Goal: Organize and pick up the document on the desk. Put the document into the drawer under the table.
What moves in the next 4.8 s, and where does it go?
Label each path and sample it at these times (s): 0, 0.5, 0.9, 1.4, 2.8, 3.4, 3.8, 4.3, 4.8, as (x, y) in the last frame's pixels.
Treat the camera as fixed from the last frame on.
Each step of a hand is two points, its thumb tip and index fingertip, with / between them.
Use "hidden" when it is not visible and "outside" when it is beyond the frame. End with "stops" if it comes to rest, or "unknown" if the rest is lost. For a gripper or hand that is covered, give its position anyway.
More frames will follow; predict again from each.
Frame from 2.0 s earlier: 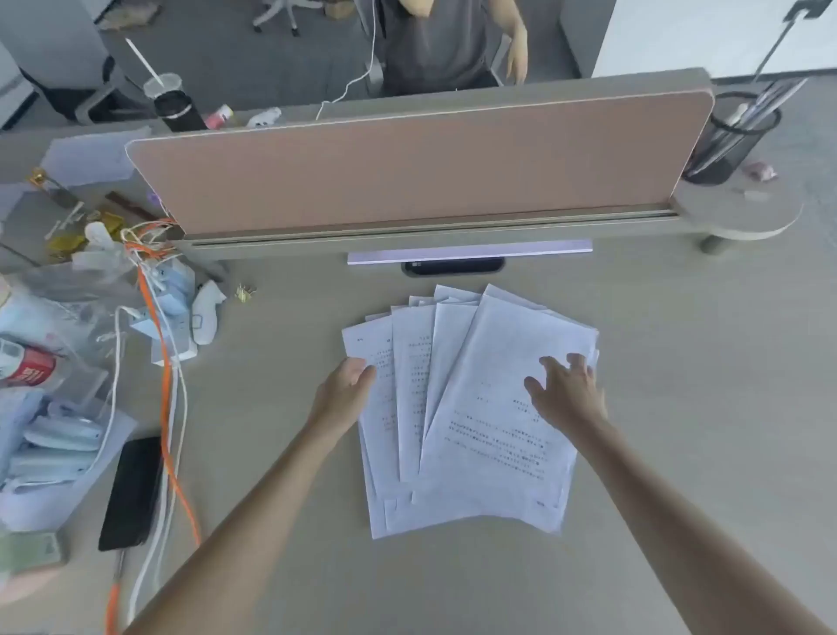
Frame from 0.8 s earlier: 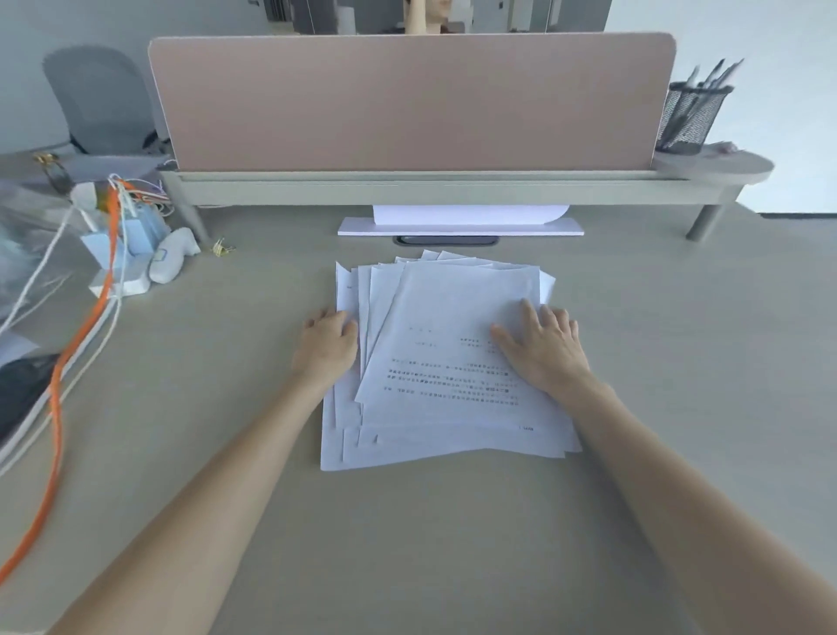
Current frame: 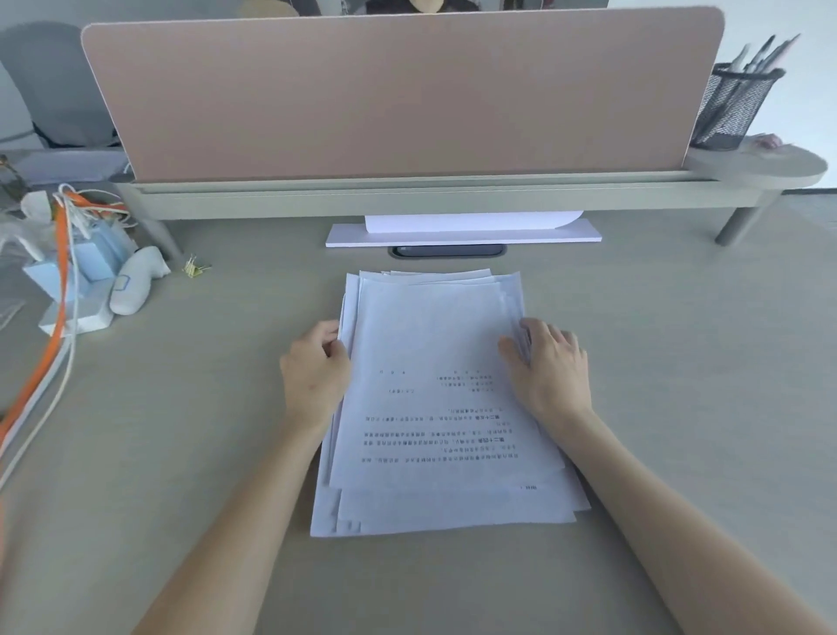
stack of white printed papers: (438, 393) (432, 386) (436, 364) (458, 165) (465, 249) (467, 246) (455, 244) (486, 298) (614, 509)
left hand: (326, 348)/(351, 330) (362, 321)/(354, 350) (377, 324)/(374, 298) (377, 206)/(382, 200) (418, 270)/(413, 253) (426, 296)/(422, 293) (420, 283)/(422, 286) (416, 283)/(432, 298) (497, 459)/(497, 439)
right hand: (508, 338)/(520, 335) (504, 341)/(509, 347) (491, 330)/(507, 319) (548, 202)/(564, 175) (549, 210)/(539, 205) (535, 275)/(527, 263) (517, 265)/(517, 276) (558, 312)/(549, 303) (733, 522)/(696, 469)

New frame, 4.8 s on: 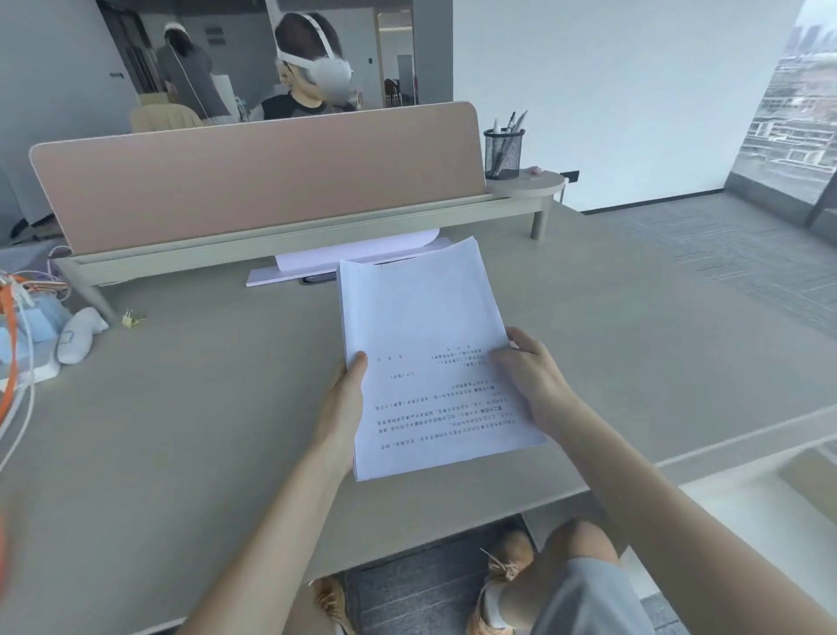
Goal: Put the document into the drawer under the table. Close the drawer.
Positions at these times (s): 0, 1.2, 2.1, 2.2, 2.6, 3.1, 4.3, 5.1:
stack of white printed papers: (432, 364) hidden outside outside outside outside stops
grey cabinet drawer: (772, 537) (772, 537) (772, 537) (772, 537) (772, 537) (772, 537) (757, 571) (715, 504)
left hand: (363, 353)/(371, 355) (815, 618)/(798, 617) outside outside outside outside/(799, 624) (722, 444)/(772, 388) (720, 442)/(770, 386)
right hand: (499, 360)/(480, 341) outside outside outside outside outside outside (811, 544)/outside

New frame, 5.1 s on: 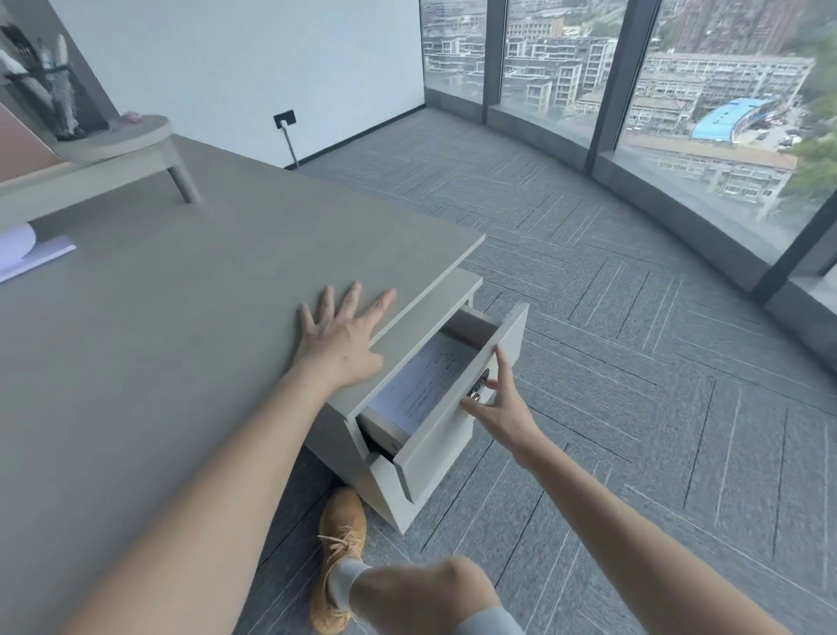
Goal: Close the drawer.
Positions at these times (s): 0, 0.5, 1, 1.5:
grey cabinet drawer: (432, 389) (416, 376) (415, 360) (416, 365)
left hand: (369, 355)/(389, 286) (366, 354)/(389, 285) (367, 358)/(387, 284) (380, 336)/(381, 293)
right hand: (461, 398)/(496, 342) (424, 378)/(460, 329) (407, 372)/(447, 318) (416, 373)/(448, 329)

